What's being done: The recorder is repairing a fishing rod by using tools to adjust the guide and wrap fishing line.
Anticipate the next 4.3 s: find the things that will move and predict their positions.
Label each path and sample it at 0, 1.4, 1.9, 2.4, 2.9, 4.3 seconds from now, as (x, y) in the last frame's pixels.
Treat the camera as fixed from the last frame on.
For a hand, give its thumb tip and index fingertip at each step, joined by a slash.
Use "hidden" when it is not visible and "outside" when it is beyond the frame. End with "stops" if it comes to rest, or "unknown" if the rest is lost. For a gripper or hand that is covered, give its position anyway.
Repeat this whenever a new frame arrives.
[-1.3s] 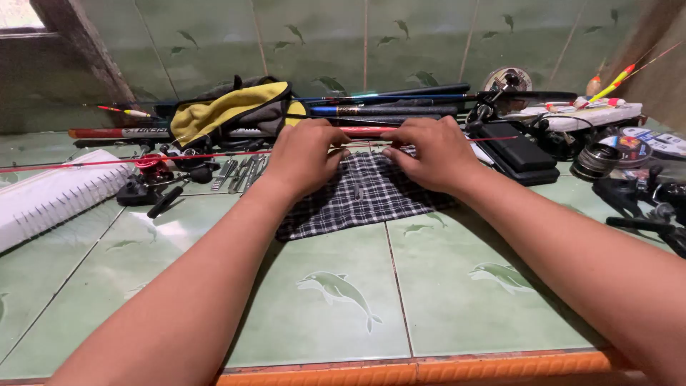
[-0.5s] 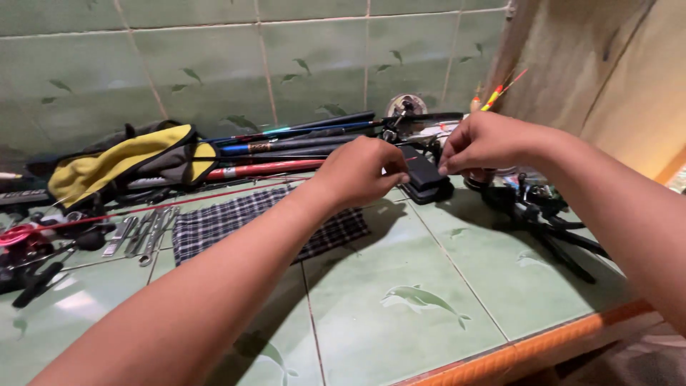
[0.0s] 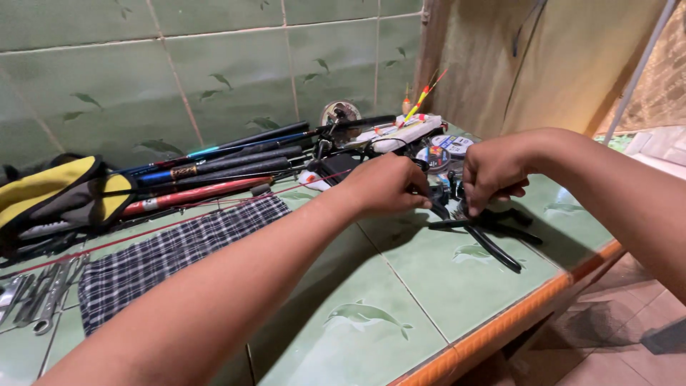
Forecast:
black-handled cutting pliers: (488, 236) (427, 159) (405, 160) (393, 173) (386, 166) (367, 160)
long thin red fishing rod: (48, 264) (48, 264) (48, 264) (202, 163) (201, 156) (198, 159)
left hand: (427, 201)/(430, 195) (403, 139)/(413, 147) (349, 159)/(349, 161) (343, 146)/(350, 142) (337, 132)/(343, 125) (341, 138)/(346, 130)
right hand: (473, 214)/(487, 204) (423, 157)/(429, 155) (395, 147)/(383, 146) (381, 171)/(384, 174) (375, 140)/(356, 167) (353, 172)/(341, 163)

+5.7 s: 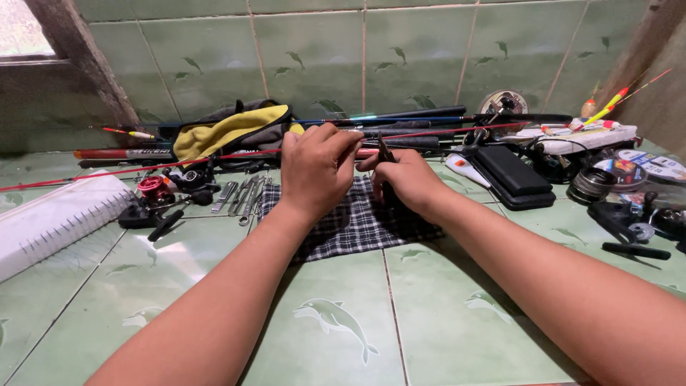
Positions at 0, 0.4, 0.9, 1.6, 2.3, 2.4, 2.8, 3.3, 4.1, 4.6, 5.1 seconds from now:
long thin red fishing rod: (209, 160) (209, 159) (209, 160) (206, 168) (207, 169) (207, 169) (206, 169) (209, 174) stops
left hand: (356, 144)/(361, 139) (359, 144)/(361, 138) (359, 142)/(359, 137) (368, 146)/(367, 140) (366, 144)/(362, 143) (366, 143)/(362, 142) (368, 142)/(364, 141) (369, 137)/(371, 112) (382, 147)/(388, 148) (376, 145)/(386, 145) (355, 150)/(360, 138)
right hand: (370, 178)/(353, 170) (376, 176)/(365, 174) (368, 148)/(373, 168) (369, 173)/(373, 173) (377, 176)/(378, 176) (376, 176)/(379, 176) (373, 172)/(380, 175) (375, 171)/(378, 172) (367, 165)/(375, 171) (381, 177)/(374, 166) (368, 165)/(375, 174)

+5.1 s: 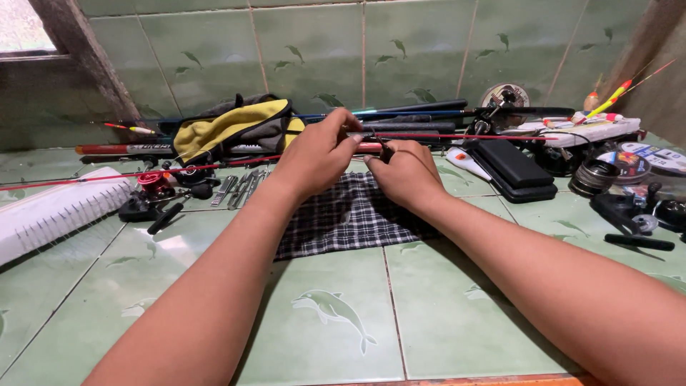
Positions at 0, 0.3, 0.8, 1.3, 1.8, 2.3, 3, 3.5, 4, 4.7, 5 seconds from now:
short thin red rod tip piece: hidden hidden hidden hidden hidden hidden hidden hidden (454, 105) (323, 67) (319, 71)
left hand: (354, 141)/(360, 129) (361, 136)/(363, 134) (359, 133)/(361, 136) (356, 132)/(364, 135) (355, 133)/(363, 138) (352, 135)/(362, 139) (352, 141)/(361, 142) (365, 134)/(372, 118) (388, 140)/(390, 138) (357, 127)/(356, 134) (355, 128)/(357, 140)
right hand: (368, 157)/(375, 166) (365, 151)/(375, 160) (374, 146)/(373, 153) (378, 150)/(376, 137) (377, 145)/(375, 135) (376, 142)/(372, 148) (373, 148)/(379, 160) (371, 157)/(378, 166) (377, 169)/(387, 177) (372, 169)/(381, 178) (367, 167)/(382, 174)

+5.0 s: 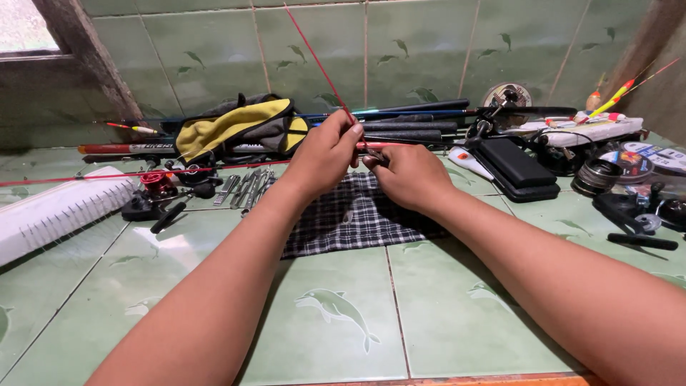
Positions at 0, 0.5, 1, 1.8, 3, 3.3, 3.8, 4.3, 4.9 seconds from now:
black-handled cutting pliers: (378, 157) (376, 155) (377, 158) (379, 158) (390, 166) (394, 170) (406, 180) stops
short thin red rod tip piece: (322, 69) (337, 62) (340, 62) (335, 64) (332, 72) (332, 78) (386, 86) (422, 115) (399, 118)
left hand: (357, 126)/(360, 138) (362, 126)/(362, 137) (363, 128)/(363, 135) (362, 126)/(362, 136) (357, 141)/(356, 143) (361, 147)/(360, 149) (364, 156)/(363, 152) (367, 152)/(368, 149) (360, 134)/(354, 122)
right hand: (369, 165)/(384, 172) (374, 168)/(385, 167) (375, 170)/(389, 174) (374, 169)/(384, 164) (377, 178)/(384, 157) (377, 180)/(383, 155) (408, 126)/(409, 91) (436, 111)/(437, 91) (442, 109)/(449, 92)

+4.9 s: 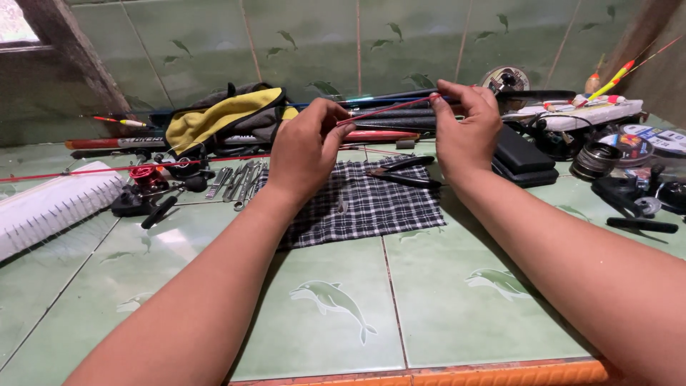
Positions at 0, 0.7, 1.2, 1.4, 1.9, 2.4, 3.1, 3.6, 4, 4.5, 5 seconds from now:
short thin red rod tip piece: (391, 108) (382, 101) (367, 121) (368, 120) (370, 113) (372, 117) (364, 117) stops
left hand: (352, 126)/(345, 114) (328, 110)/(327, 106) (320, 114)/(310, 113) (321, 114)/(307, 119) (324, 116)/(311, 132) (329, 124)/(317, 127) (310, 127)/(304, 124) (310, 124)/(306, 124) (307, 126)/(303, 123) (300, 123)/(299, 118) (301, 121)/(301, 116)
right hand: (435, 98)/(441, 81) (430, 105)/(440, 86) (411, 118)/(417, 107) (409, 116)/(412, 110) (415, 111)/(417, 117) (412, 113)/(419, 110) (415, 113)/(422, 108) (420, 112)/(421, 98) (416, 112)/(418, 105) (415, 112)/(417, 107) (421, 110)/(421, 105)

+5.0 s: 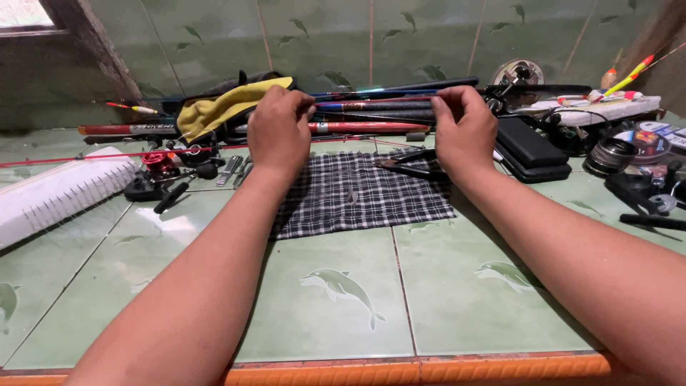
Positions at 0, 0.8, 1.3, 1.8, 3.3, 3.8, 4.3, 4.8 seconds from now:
left hand: (313, 109)/(313, 103) (311, 93)/(301, 103) (313, 89)/(302, 109) (312, 88)/(304, 102) (302, 110)/(305, 105) (302, 108)/(308, 106) (304, 102)/(304, 91) (307, 97)/(304, 89)
right hand: (438, 99)/(438, 94) (423, 101)/(423, 103) (419, 102)/(419, 109) (421, 99)/(427, 101) (437, 99)/(438, 94) (436, 101)/(438, 96) (437, 103)/(431, 107) (437, 103)/(429, 108)

